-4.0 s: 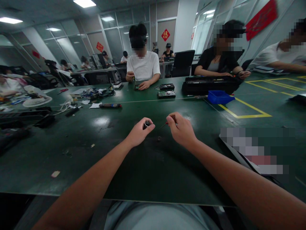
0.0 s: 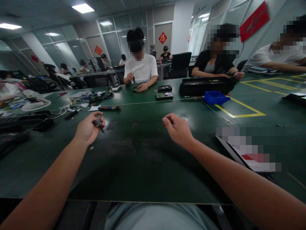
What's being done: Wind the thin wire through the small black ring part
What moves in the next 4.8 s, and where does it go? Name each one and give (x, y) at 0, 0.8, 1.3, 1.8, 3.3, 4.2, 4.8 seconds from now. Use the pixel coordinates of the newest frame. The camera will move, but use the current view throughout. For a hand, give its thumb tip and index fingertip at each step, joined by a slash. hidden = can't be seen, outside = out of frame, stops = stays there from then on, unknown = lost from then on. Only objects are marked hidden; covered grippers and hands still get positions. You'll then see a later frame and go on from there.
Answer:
black-strap wristwatch: (98, 123) (149, 132) (147, 130) stops
left hand: (100, 119)/(102, 114) (149, 135)/(153, 129) (148, 133)/(150, 126) stops
right hand: (164, 119)/(164, 122) (163, 121)/(162, 119) (164, 120)/(162, 121) (163, 120)/(161, 120) (161, 123)/(158, 122) (161, 126)/(157, 122) (165, 115)/(163, 119)

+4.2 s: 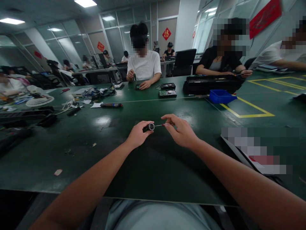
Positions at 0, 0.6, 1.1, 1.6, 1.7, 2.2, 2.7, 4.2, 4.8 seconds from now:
right hand: (165, 124)/(161, 120) (170, 113)/(167, 117) (172, 113)/(170, 117) (165, 118)/(172, 127) (164, 119)/(172, 128) (165, 124)/(161, 123) (166, 121)/(162, 120) (165, 118)/(171, 126) (165, 122)/(163, 124)

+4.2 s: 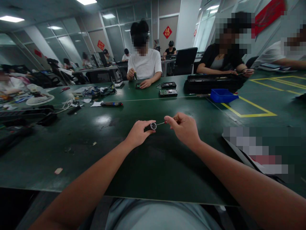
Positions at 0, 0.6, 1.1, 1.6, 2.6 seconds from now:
small red-handled screwdriver: (165, 122) (165, 123) (165, 124) (166, 120) (169, 117)
black-strap wristwatch: (153, 127) (152, 127) (152, 127) (152, 126) (145, 124)
right hand: (165, 117)/(171, 125) (166, 121)/(164, 123) (166, 122)/(162, 122) (169, 115)/(167, 117) (173, 112)/(171, 114)

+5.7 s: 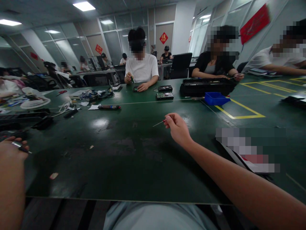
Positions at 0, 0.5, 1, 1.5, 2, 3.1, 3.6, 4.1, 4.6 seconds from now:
small red-handled screwdriver: (164, 121) (164, 121) (163, 121) (165, 120) (165, 118) (162, 121) (162, 123) (161, 125) (160, 127)
black-strap wristwatch: hidden (25, 142) (76, 131) (128, 120) (150, 130) (149, 127) (149, 127) (149, 128) (146, 126)
right hand: (167, 116)/(165, 119) (167, 116)/(165, 119) (167, 116)/(165, 119) (168, 115)/(166, 118) (168, 115)/(167, 116) (166, 118)/(165, 118) (164, 118)/(166, 123) (160, 123)/(168, 130) (160, 128)/(160, 129)

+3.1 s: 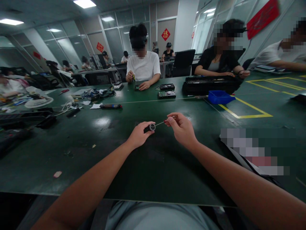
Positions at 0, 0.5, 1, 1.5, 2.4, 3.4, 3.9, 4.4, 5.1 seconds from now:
right hand: (168, 118)/(167, 118) (166, 118)/(169, 123) (162, 123)/(171, 130) (162, 128)/(162, 129) (165, 122)/(164, 121) (166, 118)/(168, 123) (162, 125)/(163, 125) (166, 121)/(162, 123) (167, 118)/(165, 120)

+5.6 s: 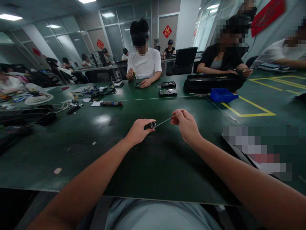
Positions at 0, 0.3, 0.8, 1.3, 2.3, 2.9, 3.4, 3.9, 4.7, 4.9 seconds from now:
small red-handled screwdriver: (170, 118) (167, 119) (165, 120) (164, 121) (165, 120) (167, 122) (168, 122) (171, 119) stops
black-strap wristwatch: (153, 125) (152, 125) (152, 125) (152, 124) (152, 125) (152, 127) (151, 124) (150, 124) (159, 134) (151, 126)
left hand: (154, 129)/(156, 121) (154, 129)/(156, 120) (153, 129)/(156, 120) (153, 129)/(155, 120) (153, 129)/(156, 120) (153, 130)/(156, 122) (153, 128)/(154, 120) (156, 126)/(155, 124) (164, 134)/(162, 135) (157, 126)/(158, 129)
right hand: (175, 109)/(173, 114) (170, 113)/(168, 117) (167, 116)/(166, 119) (167, 118)/(165, 119) (168, 117)/(167, 118) (169, 116)/(168, 118) (169, 116)/(168, 119) (166, 116)/(168, 120) stops

